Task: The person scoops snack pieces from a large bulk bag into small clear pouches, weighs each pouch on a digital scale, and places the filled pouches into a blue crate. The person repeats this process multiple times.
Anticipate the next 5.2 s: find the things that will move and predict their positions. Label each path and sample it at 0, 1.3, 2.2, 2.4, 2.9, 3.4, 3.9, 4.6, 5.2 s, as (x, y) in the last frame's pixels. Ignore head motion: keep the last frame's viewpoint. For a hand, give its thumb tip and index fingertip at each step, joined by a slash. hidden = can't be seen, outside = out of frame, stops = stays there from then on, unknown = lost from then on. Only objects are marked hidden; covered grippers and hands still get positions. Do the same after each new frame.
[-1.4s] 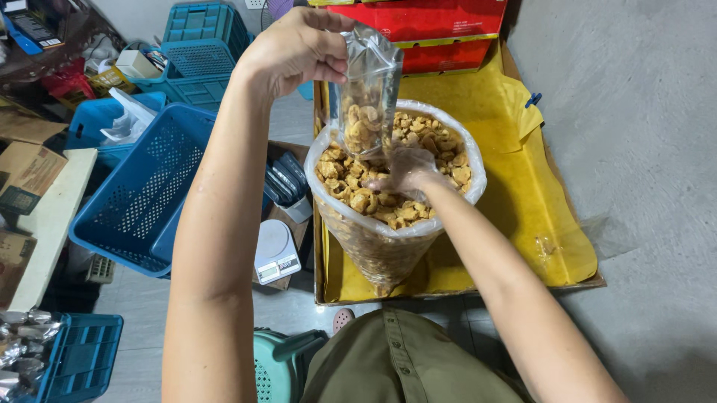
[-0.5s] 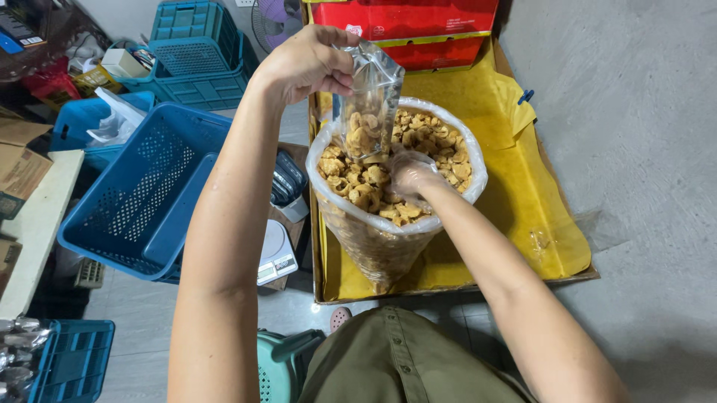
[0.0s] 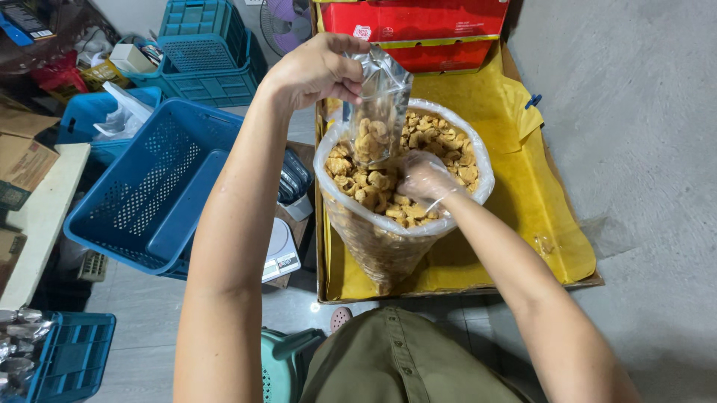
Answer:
clear foil-backed pouch: (378, 110) (412, 135) (382, 110) (382, 83) (382, 85) (394, 91) (399, 128) (407, 132) (386, 115)
left hand: (361, 77)/(368, 49) (417, 95)/(417, 80) (376, 80)/(387, 46) (368, 51)/(375, 19) (377, 45)/(380, 14) (377, 59)/(386, 21) (399, 94)/(406, 65) (410, 88)/(416, 72) (389, 80)/(397, 56)
right hand: (407, 183)/(395, 164) (418, 39)/(423, 37) (414, 163)/(411, 145) (390, 167)/(387, 143) (361, 180)/(378, 168) (403, 159)/(401, 146) (446, 88)/(443, 87) (411, 48)/(407, 40) (417, 189)/(411, 158)

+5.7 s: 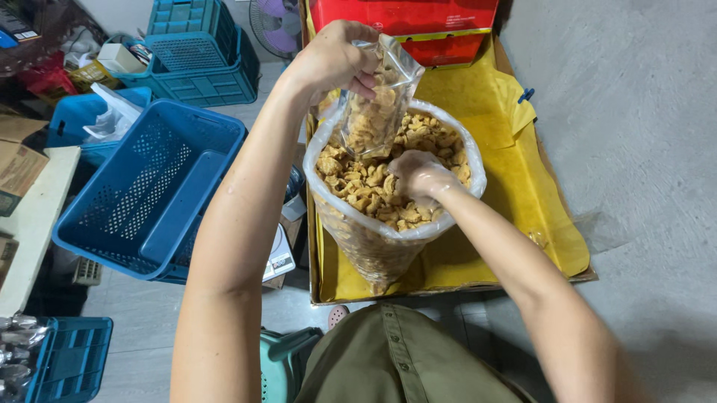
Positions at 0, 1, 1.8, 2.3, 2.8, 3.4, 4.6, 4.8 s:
clear foil-backed pouch: (378, 98) (404, 119) (391, 115) (393, 120) (384, 116) (389, 118) (391, 134) (391, 132)
left hand: (373, 61)/(376, 36) (401, 71)/(413, 57) (378, 78)/(393, 57) (383, 71)/(396, 55) (380, 74)/(385, 60) (388, 112)/(378, 98) (392, 102)/(401, 82) (389, 105)/(388, 91)
right hand: (405, 180)/(396, 171) (422, 35)/(432, 20) (424, 158)/(421, 150) (411, 46)/(408, 24) (429, 104)/(414, 59) (413, 101)/(415, 94) (417, 84)/(412, 92) (428, 76)/(425, 84)

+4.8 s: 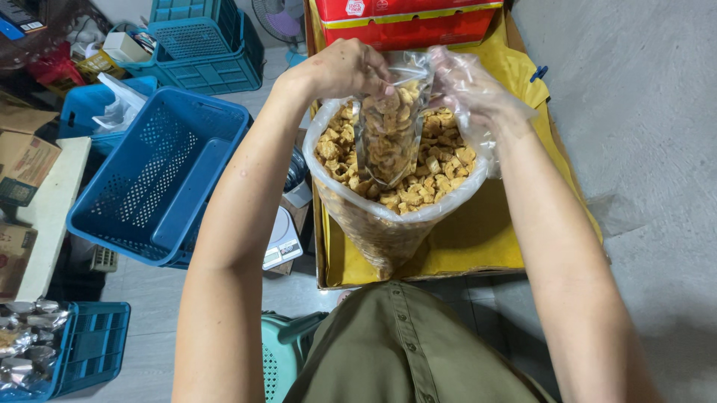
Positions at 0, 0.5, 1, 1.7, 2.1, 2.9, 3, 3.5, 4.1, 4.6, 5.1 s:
clear foil-backed pouch: (392, 121) (388, 110) (397, 118) (398, 123) (399, 122) (399, 127) (394, 124) (368, 98) (228, 203) (264, 218) (252, 208)
left hand: (389, 94)/(388, 79) (386, 82)/(374, 72) (397, 91)/(388, 76) (400, 94)/(392, 80) (400, 94)/(393, 80) (407, 103)/(405, 87) (408, 100)/(409, 81) (345, 48)/(338, 40) (224, 190)/(228, 180) (260, 223)/(262, 214) (255, 208)/(251, 201)
right hand: (429, 62)/(427, 70) (434, 167)/(429, 154) (415, 40)/(413, 23) (439, 62)/(416, 57) (425, 68)/(407, 57) (441, 80)/(413, 78) (448, 72)/(419, 72) (434, 125)/(423, 109) (398, 181)/(387, 149) (405, 191)/(400, 160) (271, 168)/(268, 159)

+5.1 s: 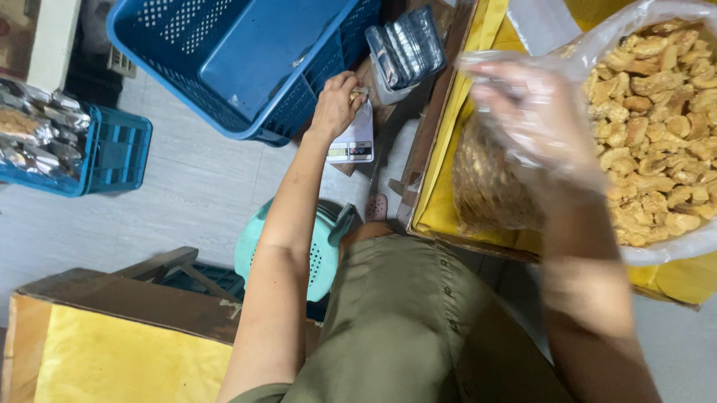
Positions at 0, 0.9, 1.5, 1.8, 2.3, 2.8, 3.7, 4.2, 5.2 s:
clear foil-backed pouch: (357, 97) (358, 91) outside outside outside outside outside (514, 71) (351, 5)
left hand: (363, 100)/(359, 87) (351, 98)/(350, 92) outside outside outside outside outside unknown
right hand: (487, 95)/(480, 74) (541, 109)/(532, 92) outside outside outside outside outside outside outside

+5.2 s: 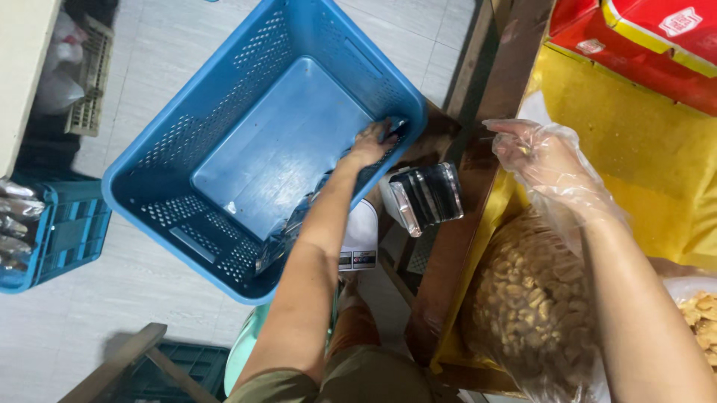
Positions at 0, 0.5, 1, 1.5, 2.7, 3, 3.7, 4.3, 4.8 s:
clear foil-backed pouch: hidden hidden hidden (383, 185) outside outside outside outside outside
left hand: (389, 134)/(385, 116) (378, 122)/(365, 109) (410, 192)/(382, 168) (385, 188)/(381, 189) outside outside outside outside outside
right hand: (498, 150)/(493, 130) (512, 164)/(502, 141) (612, 212)/(591, 189) (704, 328)/(706, 302) outside outside outside outside outside

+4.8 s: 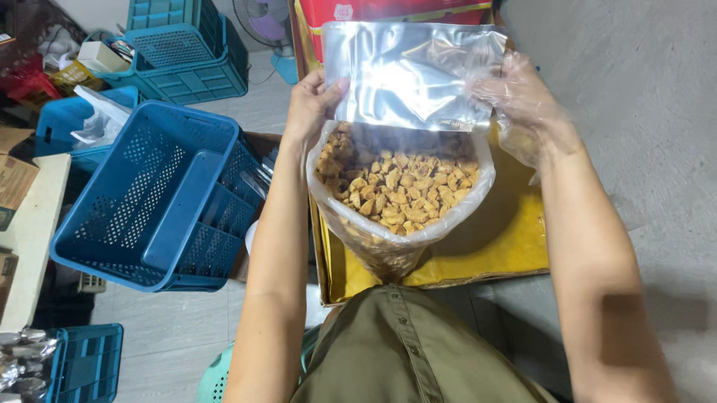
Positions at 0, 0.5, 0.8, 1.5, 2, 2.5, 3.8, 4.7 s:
clear foil-backed pouch: (410, 76) (398, 81) (402, 78) (407, 81) (404, 78) (416, 84) (419, 96) (413, 98)
left hand: (346, 79)/(342, 73) (360, 81)/(353, 90) (358, 77)/(346, 70) (358, 77)/(346, 79) (352, 74)/(359, 78) (357, 81)/(362, 80) (358, 94)/(354, 85) (361, 96)/(368, 104)
right hand: (464, 82)/(465, 75) (442, 90)/(444, 90) (443, 86)/(447, 89) (446, 89)/(450, 90) (440, 91)/(445, 93) (454, 94)/(453, 90) (459, 101)/(460, 92) (451, 109)/(456, 112)

